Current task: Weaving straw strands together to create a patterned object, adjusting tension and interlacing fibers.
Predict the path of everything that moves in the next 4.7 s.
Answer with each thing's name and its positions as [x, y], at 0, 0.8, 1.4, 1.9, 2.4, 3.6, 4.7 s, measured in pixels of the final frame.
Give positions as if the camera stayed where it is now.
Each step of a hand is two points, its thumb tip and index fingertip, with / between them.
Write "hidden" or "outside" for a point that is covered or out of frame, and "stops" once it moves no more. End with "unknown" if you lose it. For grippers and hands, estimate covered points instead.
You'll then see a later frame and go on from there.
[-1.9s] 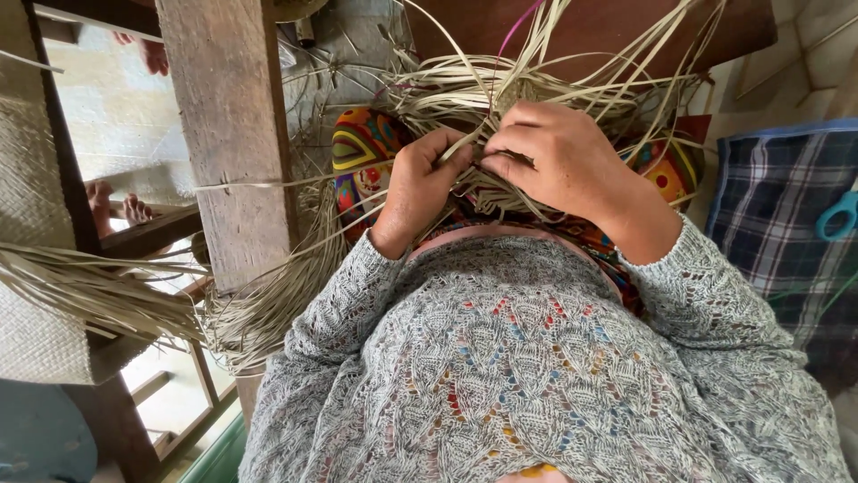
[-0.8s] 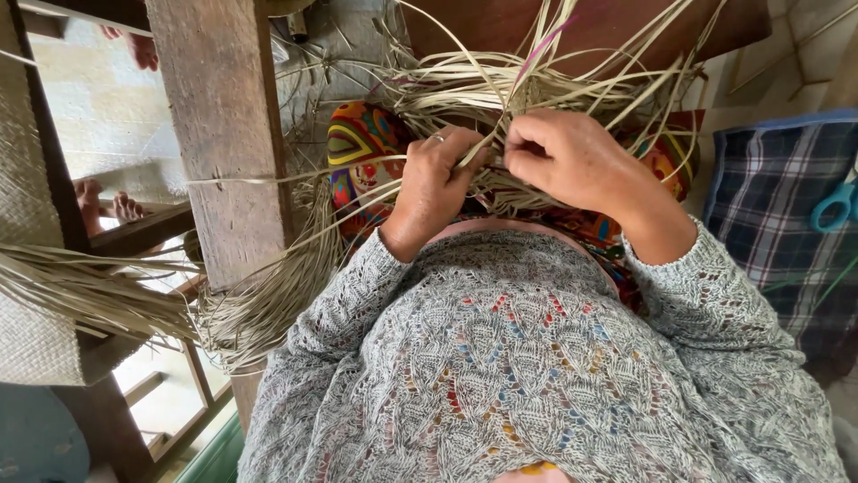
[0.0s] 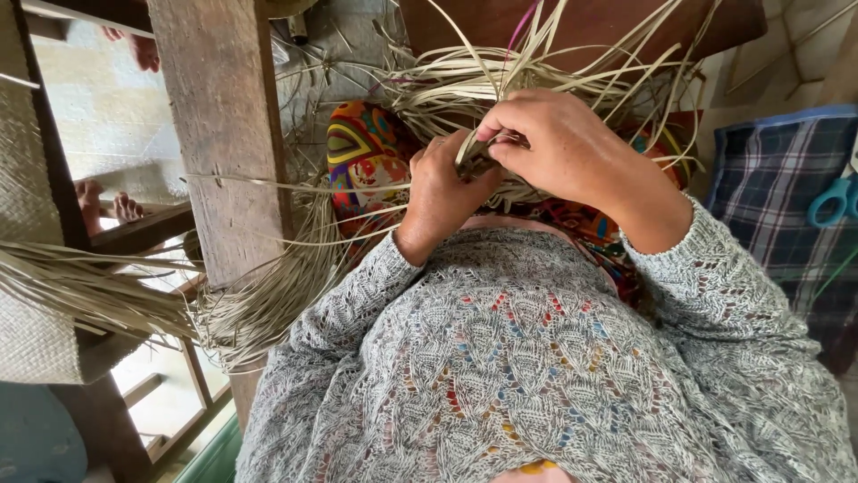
partly woven straw piece with loose strands: [499, 105] [493, 106] [506, 110] [519, 107] [576, 80] [650, 39] [521, 63]
left hand: [496, 169]/[483, 153] [485, 176]/[465, 178] [479, 152]/[479, 156] [479, 136]/[491, 135] [389, 89]/[403, 38] outside [271, 73]/[280, 79]
right hand: [491, 148]/[487, 143] [482, 124]/[483, 135] [499, 169]/[507, 163] [494, 178]/[526, 177] [565, 97]/[613, 117] [697, 185]/[727, 169] [484, 117]/[524, 111]

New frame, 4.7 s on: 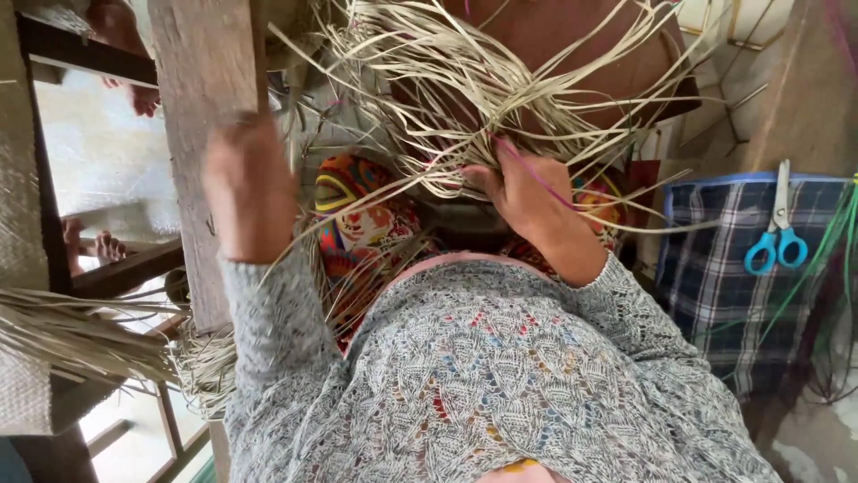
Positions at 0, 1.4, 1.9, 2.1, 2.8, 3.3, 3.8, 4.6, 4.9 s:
partly woven straw piece with loose strands: [493, 127] [494, 125] [486, 136] [483, 138] [475, 120] [475, 133] [452, 125] [462, 136] [462, 140]
left hand: [271, 131]/[279, 134] [480, 138]/[474, 140] [470, 131]/[468, 142] [472, 132]/[471, 143] [480, 151]/[477, 92] [487, 124]/[485, 106] [422, 144]/[431, 130] unknown
right hand: [462, 172]/[497, 167] [505, 147]/[501, 142] [556, 263]/[540, 263] [546, 236]/[535, 231] [481, 135]/[492, 140] [380, 265]/[373, 261] [465, 129]/[475, 142] [479, 127]/[465, 134] [477, 141]/[459, 137]

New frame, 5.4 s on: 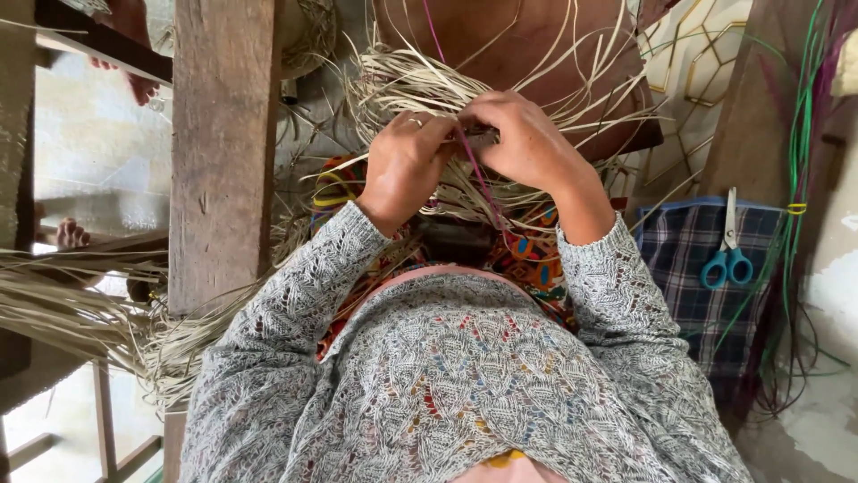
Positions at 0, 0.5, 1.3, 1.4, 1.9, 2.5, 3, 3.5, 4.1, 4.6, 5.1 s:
partly woven straw piece with loose strands: [466, 140] [467, 140] [463, 140] [465, 140] [462, 149] [459, 153] [467, 152] [477, 151] [480, 160] [477, 155] [483, 162]
left hand: [450, 135]/[451, 129] [454, 144]/[449, 131] [445, 153]/[446, 147] [441, 156]/[442, 154] [446, 173]/[450, 162] [445, 186]/[455, 177] [442, 187]/[449, 173] [455, 184]/[460, 186] [457, 178]/[462, 175] [454, 176]/[458, 167] [449, 173]/[448, 181]
right hand: [465, 145]/[457, 129] [467, 95]/[468, 104] [451, 172]/[458, 178] [450, 172]/[456, 177] [464, 169]/[464, 152] [452, 158]/[445, 164] [449, 163]/[443, 161] [475, 185]/[476, 188] [478, 211]/[480, 211] [475, 193]/[469, 193] [490, 155]/[480, 156]

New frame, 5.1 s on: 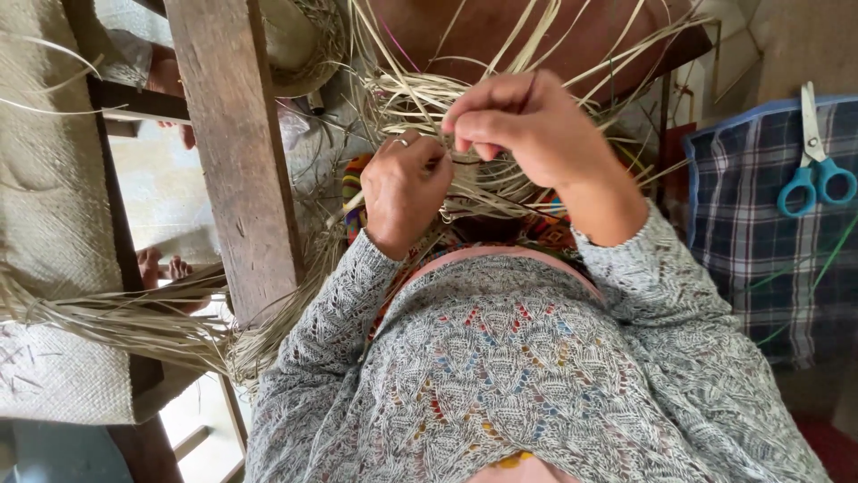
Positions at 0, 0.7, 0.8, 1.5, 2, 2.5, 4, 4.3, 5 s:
left hand: [439, 153]/[441, 161] [449, 152]/[449, 146] [445, 148]/[447, 140] [447, 148]/[448, 143] [444, 154]/[446, 147] [445, 153]/[445, 152] [450, 144]/[448, 146] [449, 141]/[451, 131] [441, 125]/[445, 137]
right hand: [457, 127]/[447, 131] [464, 182]/[471, 175] [459, 178]/[466, 172] [459, 160]/[459, 160] [455, 170]/[452, 159] [462, 165]/[454, 160] unknown

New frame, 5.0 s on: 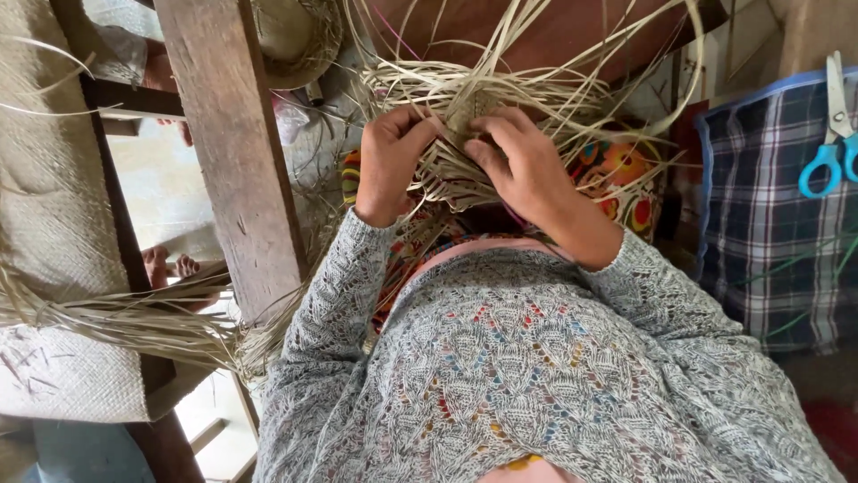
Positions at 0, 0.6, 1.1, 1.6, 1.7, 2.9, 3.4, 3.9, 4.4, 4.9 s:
partly woven straw piece with loose strands: [466, 121] [472, 126] [475, 127] [476, 105] [481, 94] [475, 112] stops
left hand: [441, 120]/[445, 132] outside [453, 144]/[455, 144] [458, 111]/[458, 105] [454, 106]/[454, 101] [257, 326]/[232, 321] [334, 287]/[283, 260] [327, 295]/[289, 263] [332, 296]/[288, 269] [340, 214]/[306, 180]
right hand: [470, 139]/[471, 123] [457, 174]/[461, 176] [458, 177]/[462, 172] [465, 139]/[483, 98] [501, 128]/[511, 104] unknown

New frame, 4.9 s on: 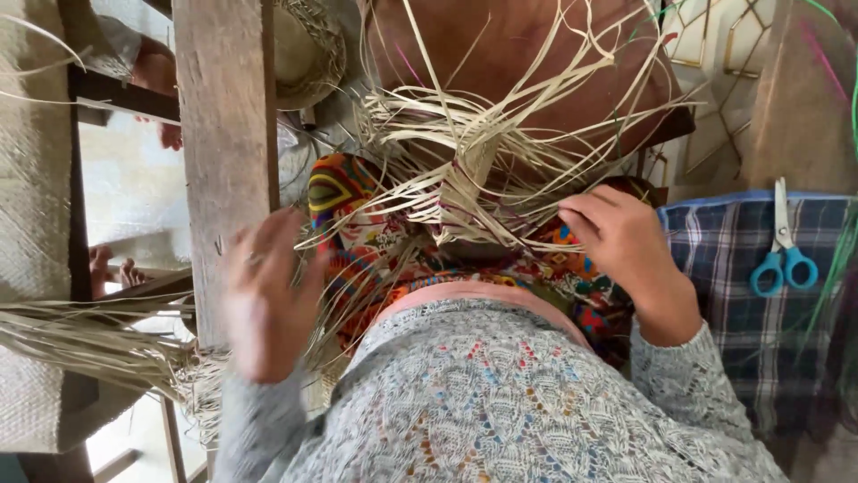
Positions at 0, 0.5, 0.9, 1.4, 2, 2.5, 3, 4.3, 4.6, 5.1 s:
left hand: [333, 254]/[305, 217] [465, 160]/[457, 158] [455, 151]/[455, 157] [467, 161]/[468, 156] [468, 161]/[469, 171] [464, 156]/[464, 168] [461, 166]/[463, 159] [442, 152]/[440, 155] [438, 146]/[440, 152] [442, 151]/[433, 149]
right hand: [563, 209]/[561, 203] [475, 196]/[472, 178] [481, 172]/[478, 161] [475, 141]/[477, 139] [496, 139]/[487, 148] [476, 179]/[482, 196] [542, 245]/[529, 232] [460, 202]/[449, 186] [461, 203]/[451, 183] [452, 208]/[445, 189]

